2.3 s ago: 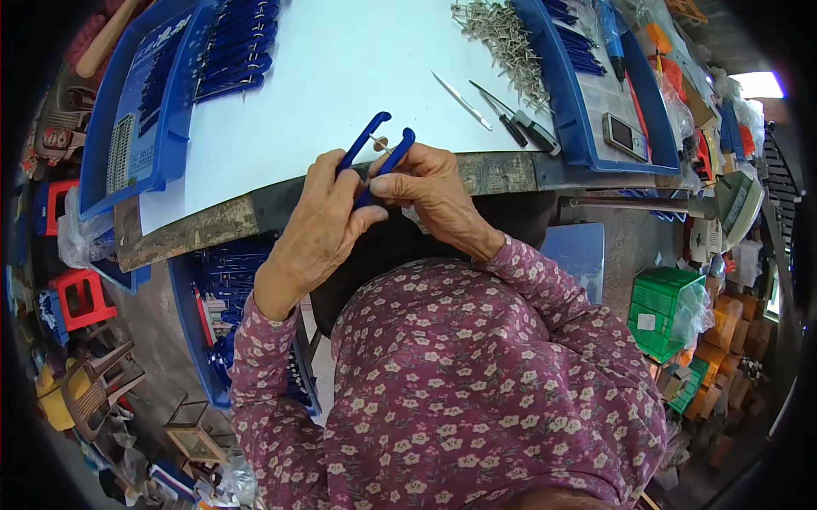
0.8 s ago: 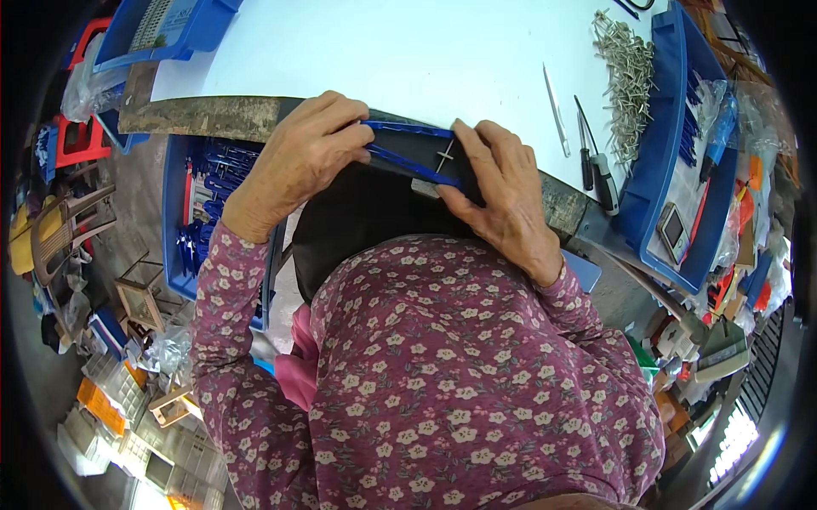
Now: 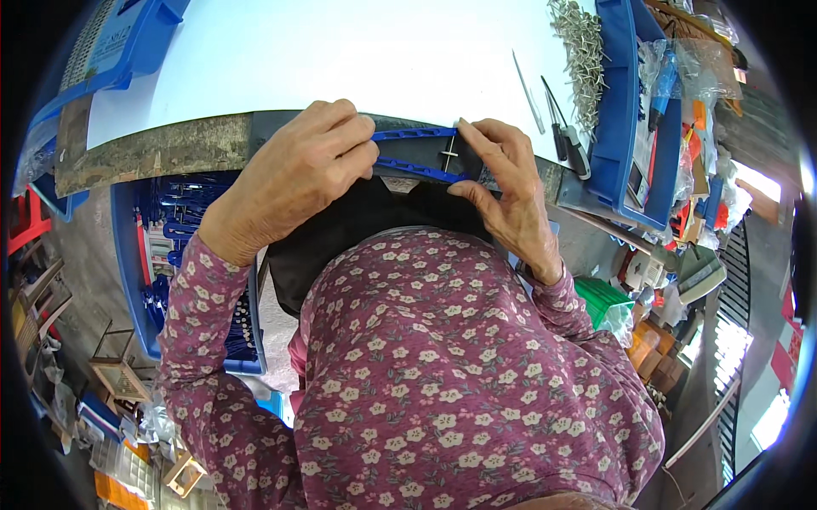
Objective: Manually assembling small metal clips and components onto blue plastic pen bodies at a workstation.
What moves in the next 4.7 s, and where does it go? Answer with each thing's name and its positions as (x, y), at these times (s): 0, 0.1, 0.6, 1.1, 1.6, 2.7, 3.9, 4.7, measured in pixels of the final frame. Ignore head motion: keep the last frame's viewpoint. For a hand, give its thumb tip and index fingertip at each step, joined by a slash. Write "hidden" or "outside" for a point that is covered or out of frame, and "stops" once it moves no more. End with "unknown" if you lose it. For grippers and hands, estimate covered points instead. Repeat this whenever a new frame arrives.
blue two-armed plastic clip assembly with metal pin: (411, 149) (412, 150) (411, 147) (342, 146) (245, 159) (392, 149) (427, 153) (428, 151)
left hand: (365, 169)/(363, 155) (367, 166)/(364, 156) (365, 154)/(365, 151) (281, 168)/(287, 156) (205, 188)/(209, 169) (335, 163)/(338, 151) (376, 165)/(378, 155) (384, 163)/(392, 148)
right hand: (455, 191)/(461, 124) (459, 191)/(465, 124) (457, 187)/(460, 123) (395, 183)/(387, 119) (311, 171)/(294, 117) (439, 171)/(438, 128) (462, 168)/(462, 135) (470, 171)/(477, 141)

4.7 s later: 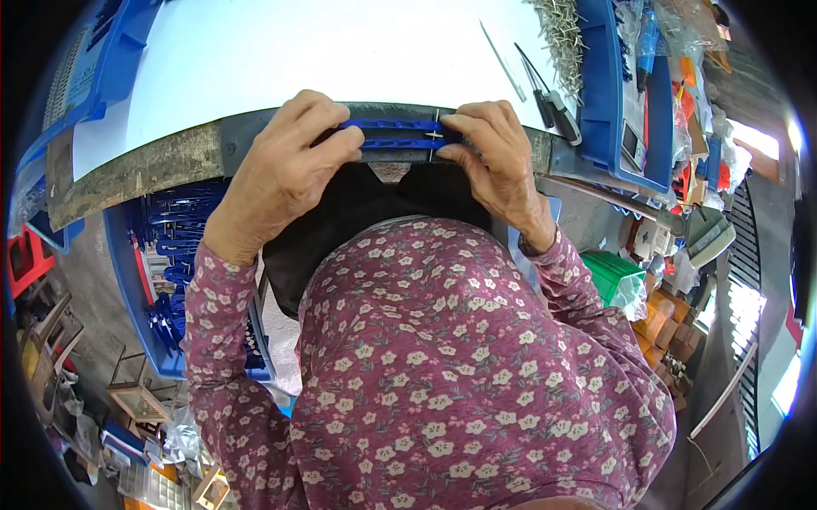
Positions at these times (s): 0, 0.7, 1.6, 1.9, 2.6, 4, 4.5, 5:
blue two-armed plastic clip assembly with metal pin: (393, 134) (244, 133) (314, 128) (276, 130) (296, 153) (478, 15) stops
left hand: (346, 154)/(350, 136) (198, 152)/(194, 126) (270, 144)/(267, 117) (236, 147)/(231, 121) (292, 200)/(287, 195) (485, 47)/(478, 42) (481, 52)/(473, 45) (474, 53)/(470, 46)
right hand: (445, 150)/(446, 117) (302, 137)/(293, 113) (371, 138)/(371, 112) (332, 136)/(335, 115) (327, 112)/(313, 88) (491, 8)/outside outside outside

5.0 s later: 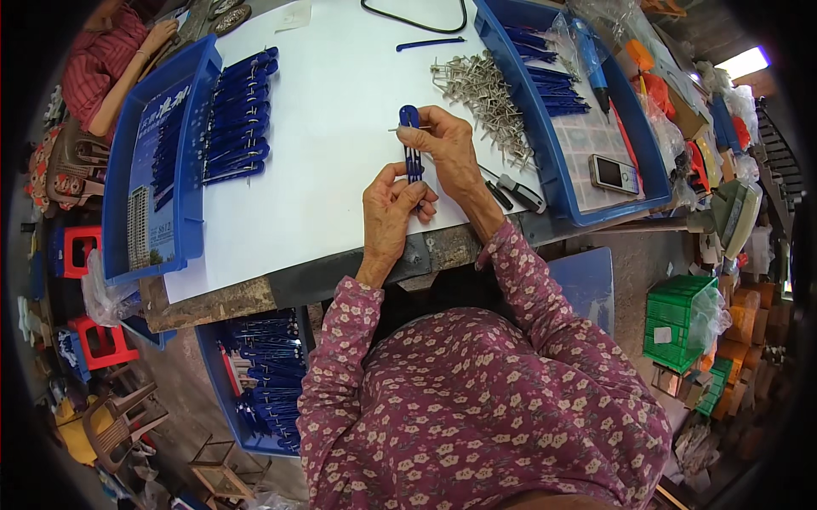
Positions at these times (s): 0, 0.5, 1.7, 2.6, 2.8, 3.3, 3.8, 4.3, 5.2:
blue two-armed plastic clip assembly with metal pin: (412, 153) (411, 152) (404, 153) (403, 165) (400, 162) (398, 169) (395, 169) (397, 173) (361, 187)
left hand: (422, 180)/(422, 173) (420, 182)/(420, 175) (413, 184)/(416, 176) (410, 199)/(414, 192) (406, 198)/(410, 191) (402, 204)/(406, 195) (399, 201)/(403, 197) (400, 206)/(405, 200) (359, 214)/(364, 207)
right hand: (403, 124)/(404, 131) (400, 128)/(404, 106) (405, 148)/(405, 127) (414, 163)/(391, 154) (406, 162)/(390, 148) (394, 149)/(398, 157) (394, 157)/(393, 151) (395, 162)/(393, 153) (396, 161)/(370, 138)

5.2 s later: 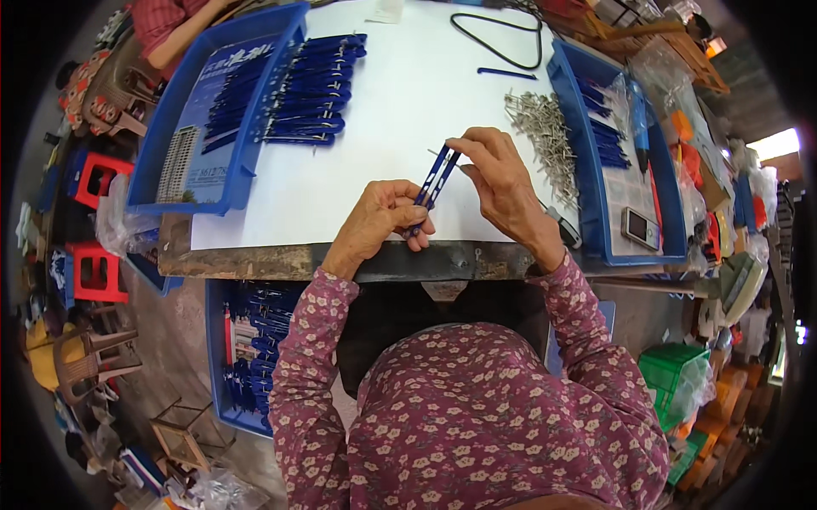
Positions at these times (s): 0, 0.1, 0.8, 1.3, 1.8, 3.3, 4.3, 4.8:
blue two-armed plastic clip assembly with metal pin: (434, 182) (420, 183) (335, 147) (325, 106) (326, 106) hidden hidden hidden
single blue plastic arm with hooked tip: hidden hidden hidden hidden hidden hidden (302, 158) (427, 214)
left hand: (425, 207)/(429, 203) (409, 211)/(412, 208) (312, 161)/(318, 158) (300, 106)/(309, 103) (302, 104)/(308, 100) (223, 144)/(220, 127) (284, 123)/(281, 101) (428, 201)/(437, 191)
right hand: (472, 168)/(457, 140) (461, 166)/(441, 145) (373, 139)/(359, 123) (353, 118)/(351, 108) (348, 120)/(348, 108) (574, 225)/(574, 216) (565, 160)/(560, 152) (538, 156)/(530, 146)

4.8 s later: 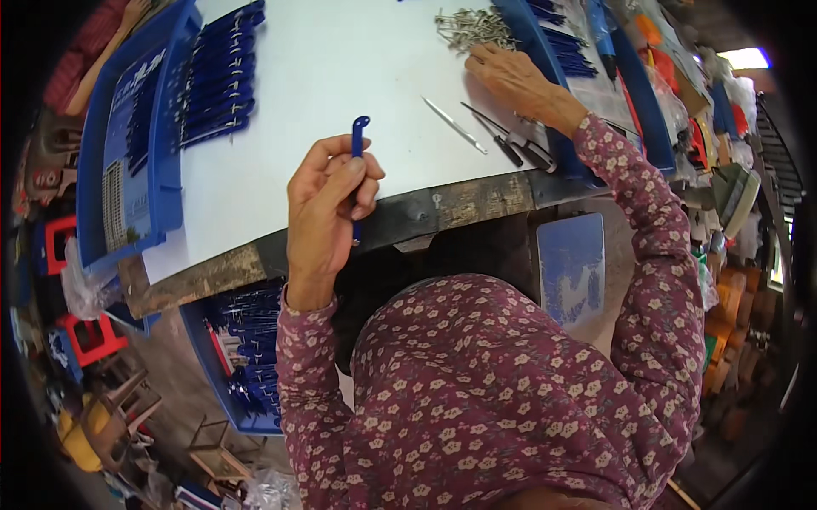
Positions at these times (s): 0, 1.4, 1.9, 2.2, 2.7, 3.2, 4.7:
single blue plastic arm with hooked tip: (357, 172) (374, 170) (383, 178) (384, 181) (388, 184) (395, 166) (381, 173)
small metal pin with spring clip: hidden (398, 139) (404, 148) (408, 152) (415, 157) (416, 153) (407, 166)
left hand: (354, 157)/(364, 142) (360, 140)/(384, 138) (377, 147)/(398, 147) (385, 148)/(402, 150) (394, 154)/(407, 153) (414, 157)/(419, 154) (403, 165)/(408, 171)
right hand: (486, 76)/(475, 67) (414, 148)/(400, 152) (416, 154)/(407, 157) (421, 157)/(411, 161) (425, 164)/(415, 166) (425, 162)/(417, 165) (408, 176)/(405, 177)

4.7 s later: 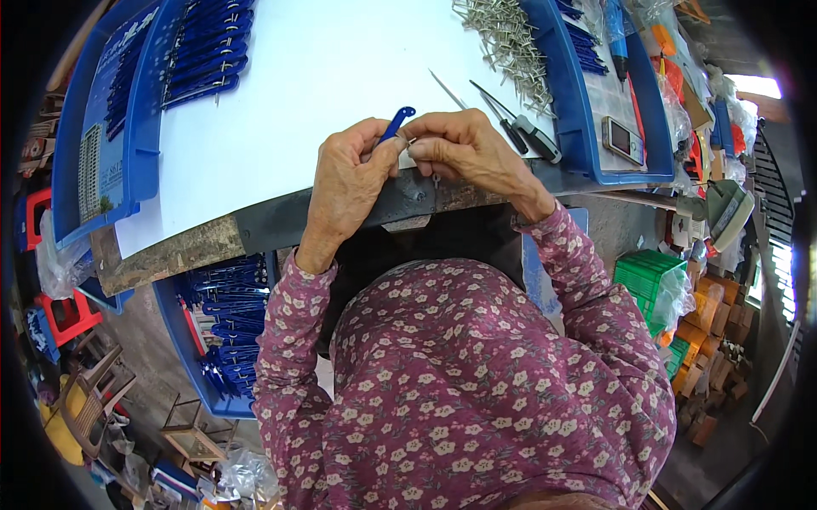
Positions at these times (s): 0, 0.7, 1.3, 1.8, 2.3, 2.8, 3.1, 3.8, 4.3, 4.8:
single blue plastic arm with hooked tip: (379, 147) (374, 144) (367, 142) (361, 141) (359, 152) (361, 149) (366, 150) (376, 142) (376, 146) (370, 149)
small metal pin with spring clip: (408, 142) (396, 137) (391, 133) (385, 129) (393, 117) (409, 107) (396, 122) (401, 129) (405, 138) (397, 142)
left hand: (404, 140)/(408, 146) (393, 136)/(400, 143) (390, 133)/(394, 139) (382, 131)/(388, 135) (370, 122)/(379, 126) (369, 117)/(390, 111) (375, 120)/(396, 114) (397, 131)/(408, 129) (397, 137)/(403, 134) (390, 139)/(395, 134)
right hand: (409, 153)/(404, 152) (396, 150)/(389, 145) (393, 144)/(380, 136) (382, 141)/(373, 136) (379, 136)/(383, 104) (411, 110)/(407, 104) (403, 129)/(394, 124) (411, 137)/(403, 139) (411, 150)/(401, 143) (401, 157)/(397, 154)

